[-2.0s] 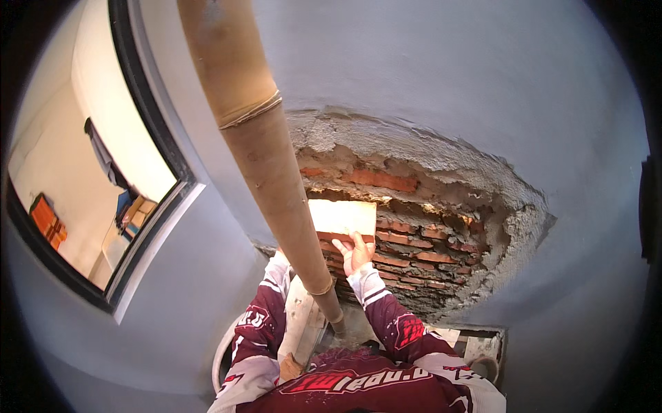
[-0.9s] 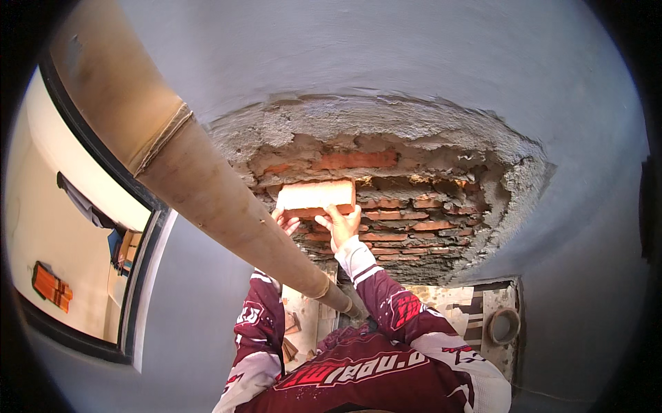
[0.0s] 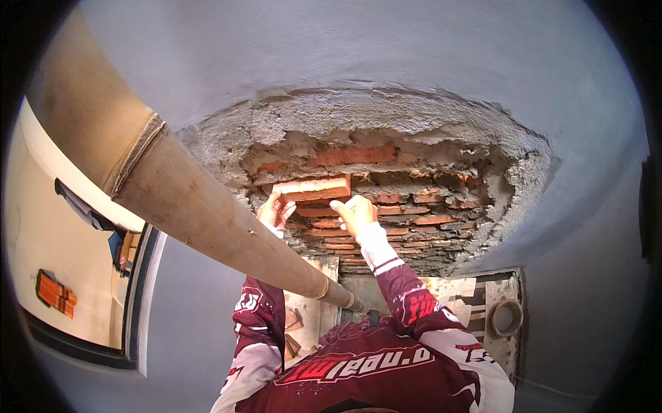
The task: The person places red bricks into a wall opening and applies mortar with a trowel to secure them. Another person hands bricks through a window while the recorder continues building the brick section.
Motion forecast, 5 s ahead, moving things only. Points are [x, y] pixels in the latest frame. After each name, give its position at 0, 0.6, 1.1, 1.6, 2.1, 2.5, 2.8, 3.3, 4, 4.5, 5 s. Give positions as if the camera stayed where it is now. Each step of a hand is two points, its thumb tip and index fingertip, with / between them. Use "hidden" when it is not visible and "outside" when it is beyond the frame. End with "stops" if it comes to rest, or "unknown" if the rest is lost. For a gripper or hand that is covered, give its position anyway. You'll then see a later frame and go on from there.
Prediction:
orange half brick: hidden hidden hidden hidden hidden [275, 386] [275, 386] [275, 386] [256, 383] [255, 371] [289, 370]
left hand: [277, 189]/[281, 193] [279, 187]/[281, 188] [282, 185]/[282, 185] [285, 183]/[285, 185] [287, 182]/[289, 185] [280, 270]/[281, 271] [343, 342]/[343, 342] [367, 375]/[367, 375] [305, 374]/[296, 375] [296, 366]/[285, 376] [308, 347]/[288, 356]
right hand: [333, 202]/[344, 201] [339, 190]/[350, 185] [337, 187]/[348, 183] [339, 183]/[348, 185] [345, 186]/[353, 180] [420, 306]/[422, 299] [471, 336]/[475, 329] [441, 279]/[442, 273] [503, 315]/[506, 308] [490, 338]/[492, 333] [400, 331]/[404, 325]

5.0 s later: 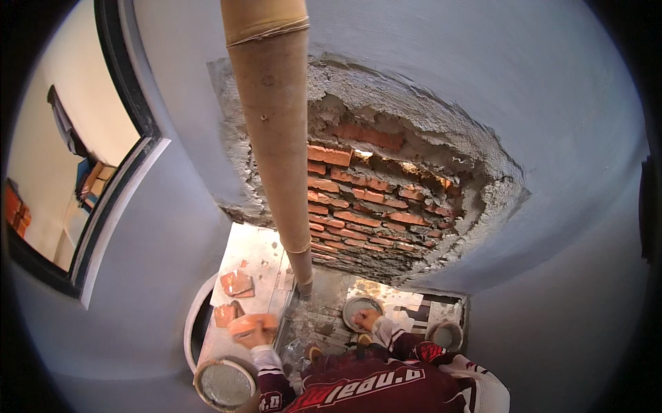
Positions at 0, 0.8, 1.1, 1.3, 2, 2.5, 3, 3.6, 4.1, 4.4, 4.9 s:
long red brick: [325, 154] [325, 154] [325, 154] [325, 154] [325, 154] [325, 154] [325, 154] [325, 154] [308, 157] stops
orange half brick: [251, 325] [409, 211] [394, 181] [388, 176] [387, 169] [389, 169] [388, 169] stops
left hand: [257, 320]/[235, 326] [366, 221]/[364, 220] [358, 186]/[358, 188] [353, 177]/[352, 180] [356, 162]/[354, 166] [359, 159]/[357, 166] [359, 159]/[356, 168] [318, 168]/[283, 160] stops
right hand: [351, 319]/[354, 316] [402, 220]/[398, 210] [392, 189]/[390, 184] [387, 181]/[387, 177] [382, 166]/[391, 170] [381, 170]/[394, 171] [380, 170]/[391, 175] [380, 237]/[382, 227] [395, 316]/[396, 315] [400, 305]/[403, 302] [406, 317]/[410, 315]

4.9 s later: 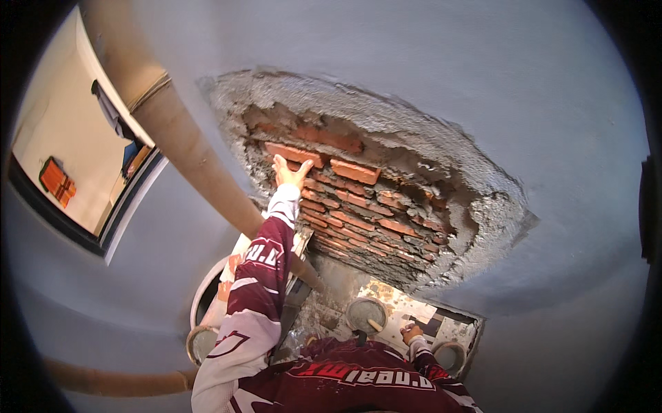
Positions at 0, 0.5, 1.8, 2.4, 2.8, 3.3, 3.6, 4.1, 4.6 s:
mortar-stained brick fragment: [235, 263] [235, 263] [250, 271] [235, 305] [233, 312] [230, 316] stops
brick piece with blackened side: [224, 291] [224, 291] [224, 291] [224, 291] [224, 291] [224, 291] [225, 290] [217, 288] [255, 296]
left hand: [312, 163]/[278, 156] [300, 319]/[289, 314] [266, 289]/[252, 269] [252, 322]/[234, 311] [242, 322]/[232, 311] [263, 288]/[256, 284] [252, 286]/[234, 276] [221, 289]/[220, 289] [252, 292]/[269, 287]
right hand: [401, 330]/[407, 329] [404, 343]/[409, 340] [368, 357]/[381, 355] [389, 369]/[398, 365] [391, 370]/[400, 368] [382, 374]/[392, 371] [394, 393]/[404, 388] [380, 375]/[390, 372] [340, 342]/[351, 337]

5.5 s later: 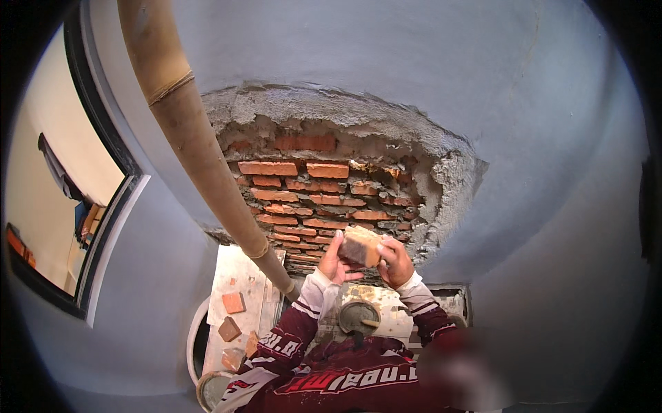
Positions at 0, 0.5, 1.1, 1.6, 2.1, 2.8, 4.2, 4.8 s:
brick piece with blackened side: [361, 247] [374, 192] [372, 178] [374, 178] [378, 177] [374, 174] [369, 180] [369, 180]
left hand: [340, 235]/[358, 244] [360, 197]/[364, 193] [367, 191]/[360, 176] [368, 189]/[361, 172] [361, 173]/[357, 174] [359, 169]/[358, 175] [307, 381]/[309, 393] [362, 396]/[350, 402]
right hand: [381, 260]/[380, 244] [391, 203]/[387, 196] [384, 181]/[386, 179] [384, 176]/[385, 176] [381, 181]/[388, 178] [378, 178]/[386, 179] [401, 322]/[402, 316] [375, 330]/[379, 325]

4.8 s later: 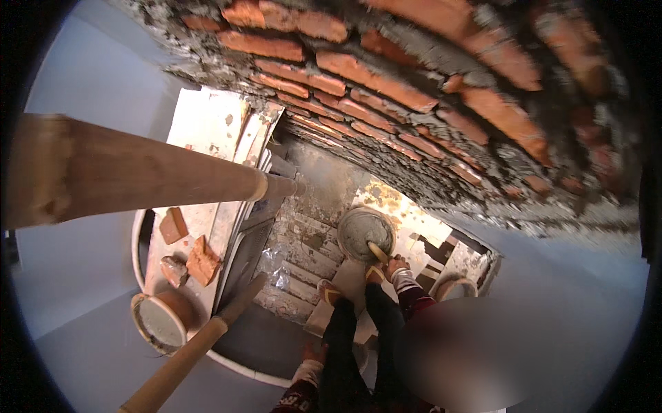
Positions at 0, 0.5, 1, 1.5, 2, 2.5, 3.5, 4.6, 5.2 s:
wooden-handled trowel: [376, 251] [381, 251] [373, 252] [379, 255] [362, 255] [384, 235] [368, 256] [370, 251] [376, 248]
left hand: [326, 345]/[311, 342] [353, 348]/[333, 342] [351, 343]/[333, 336] [353, 345]/[336, 337] stops
right hand: [383, 269]/[391, 261] [384, 264]/[392, 263] [394, 263]/[396, 262] [388, 268]/[385, 263] [364, 255]/[361, 260] [386, 252]/[389, 248] [372, 266]/[377, 268] [379, 264]/[383, 257] [389, 259]/[395, 256]

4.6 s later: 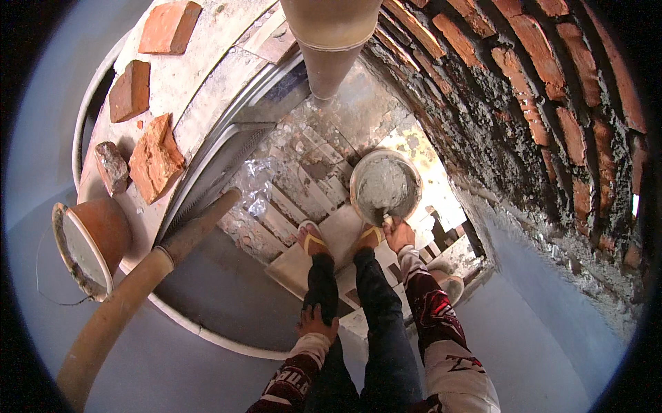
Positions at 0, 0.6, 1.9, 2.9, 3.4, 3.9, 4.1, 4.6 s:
wooden-handled trowel: [384, 210] [392, 209] [428, 235] [592, 137] [623, 200] [628, 226] [603, 251] [567, 208]
left hand: [336, 320]/[315, 305] [333, 323]/[313, 307] [308, 318]/[288, 307] [297, 313]/[285, 303] [301, 320]/[293, 307] [299, 319]/[291, 307] [299, 318]/[289, 308] [315, 325]/[304, 313]
right hand: [386, 228]/[392, 221] [401, 227]/[407, 225] [457, 281]/[464, 263] [600, 200]/[601, 201] [612, 265]/[624, 261] [624, 281]/[614, 290] [595, 312]/[596, 309] [547, 260]/[565, 256]

